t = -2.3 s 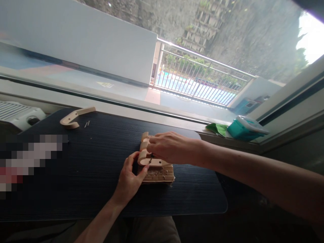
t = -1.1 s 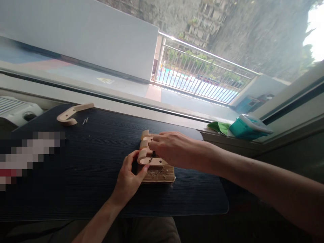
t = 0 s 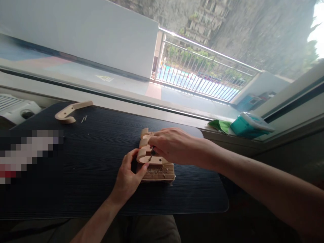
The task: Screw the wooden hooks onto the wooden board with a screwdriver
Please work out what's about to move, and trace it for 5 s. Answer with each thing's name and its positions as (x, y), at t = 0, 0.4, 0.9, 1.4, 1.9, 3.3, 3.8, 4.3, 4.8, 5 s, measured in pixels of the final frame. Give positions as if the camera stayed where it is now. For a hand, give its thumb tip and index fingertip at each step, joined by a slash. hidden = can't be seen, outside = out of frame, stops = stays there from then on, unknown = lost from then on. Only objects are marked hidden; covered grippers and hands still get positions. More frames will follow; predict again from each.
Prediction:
black-handled screwdriver: (153, 151) (153, 152) (153, 150) (150, 155) (151, 153) (161, 165) (161, 161) (155, 167) (141, 174) (141, 174)
left hand: (146, 162)/(140, 151) (146, 162)/(140, 150) (146, 163)/(140, 150) (146, 162)/(140, 151) (145, 162)/(140, 151) (135, 182)/(130, 167) stops
right hand: (156, 149)/(158, 152) (153, 145)/(160, 148) (158, 148)/(157, 151) (152, 146)/(154, 149) (156, 147)/(157, 153) (163, 162)/(166, 164) (162, 162)/(165, 161) (154, 165)/(155, 166) (144, 173)/(143, 178) unknown

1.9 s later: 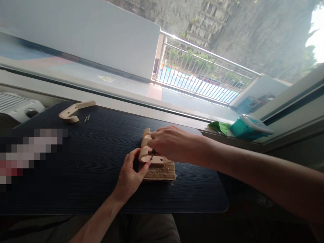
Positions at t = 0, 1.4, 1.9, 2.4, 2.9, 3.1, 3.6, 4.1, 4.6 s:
black-handled screwdriver: (153, 152) (163, 163) (163, 160) (157, 166) (144, 172) (144, 172) (143, 173) (140, 176) (139, 179)
left hand: (147, 161)/(141, 150) (137, 181)/(132, 166) stops
right hand: (158, 146)/(159, 152) (165, 161)/(168, 163) (164, 161)/(167, 160) (156, 163)/(157, 165) (147, 171)/(146, 176) unknown

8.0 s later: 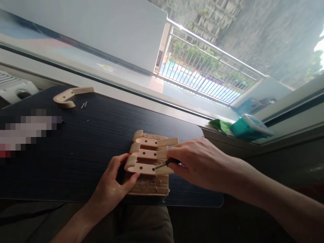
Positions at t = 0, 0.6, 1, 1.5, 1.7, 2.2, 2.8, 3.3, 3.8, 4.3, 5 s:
black-handled screwdriver: (171, 161) (162, 164) (158, 165) (159, 167) (157, 167) (159, 168) (163, 166) (159, 166) (162, 169) (162, 165) (160, 166)
right hand: (174, 162)/(178, 167) (167, 162)/(169, 170) (161, 161)/(166, 170) (172, 165)/(165, 168) (167, 164)/(163, 172) (167, 164)/(165, 170) (164, 164)/(160, 161) (162, 165)/(164, 169) (169, 166)/(167, 170) (164, 164)/(166, 165) (161, 158)/(168, 164)

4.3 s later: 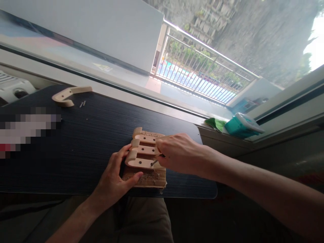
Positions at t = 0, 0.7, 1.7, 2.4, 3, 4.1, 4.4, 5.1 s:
black-handled screwdriver: (160, 157) (159, 158) (142, 154) (140, 158) (145, 155) (141, 155) (140, 157) (139, 157)
right hand: (162, 156)/(164, 158) (159, 151)/(166, 157) (145, 152)/(147, 156) (144, 157)/(143, 164) (150, 153)/(147, 155) (146, 152)/(147, 161) (143, 149)/(145, 148) (138, 147)/(145, 151)

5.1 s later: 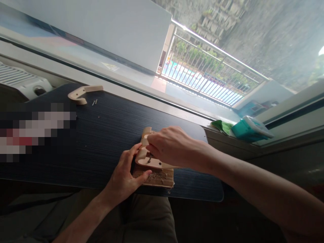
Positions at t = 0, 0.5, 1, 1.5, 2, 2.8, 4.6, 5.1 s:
black-handled screwdriver: (150, 156) (152, 161) (179, 145) (187, 158) (188, 158) (188, 148) hidden (187, 182)
curved wooden hook: (83, 90) (83, 90) (83, 90) (83, 90) (83, 90) (83, 90) (123, 108) (150, 172)
left hand: (147, 168)/(140, 145) (147, 168)/(140, 145) (147, 168)/(138, 143) (146, 167)/(139, 143) (148, 165)/(139, 142) (148, 160)/(141, 143) (124, 116)/(126, 116) (142, 166)/(143, 167)
right hand: (150, 147)/(156, 151) (155, 158)/(154, 165) (180, 144)/(182, 153) (183, 161)/(182, 159) (182, 159)/(180, 160) (185, 152)/(183, 145) unknown

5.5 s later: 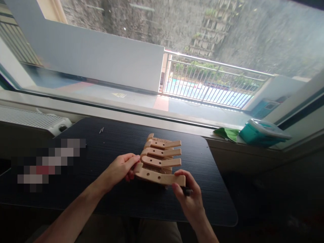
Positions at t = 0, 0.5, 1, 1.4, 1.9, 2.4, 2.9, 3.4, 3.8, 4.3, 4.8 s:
black-handled screwdriver: (187, 191) (180, 196) (191, 197) (181, 207) (176, 211) (172, 212) (170, 210) (170, 210) (171, 208) (169, 205) (170, 205)
curved wooden hook: (157, 178) (148, 195) (151, 185) (148, 195) (148, 196) (145, 195) stops
left hand: (141, 160)/(141, 166) (127, 181)/(132, 174) (125, 191)/(127, 173) (123, 199)/(126, 183) (123, 202)/(128, 188) (119, 200)/(123, 184) (119, 199)/(125, 184) (118, 201)/(125, 186) (122, 200)/(126, 188) (125, 200)/(129, 191) (125, 201)/(130, 193)
right hand: (174, 184)/(175, 177) (169, 189)/(168, 186) (175, 183)/(175, 180) (170, 194)/(170, 189) (168, 198)/(167, 195) (164, 199)/(163, 190) (163, 195)/(163, 191) stops

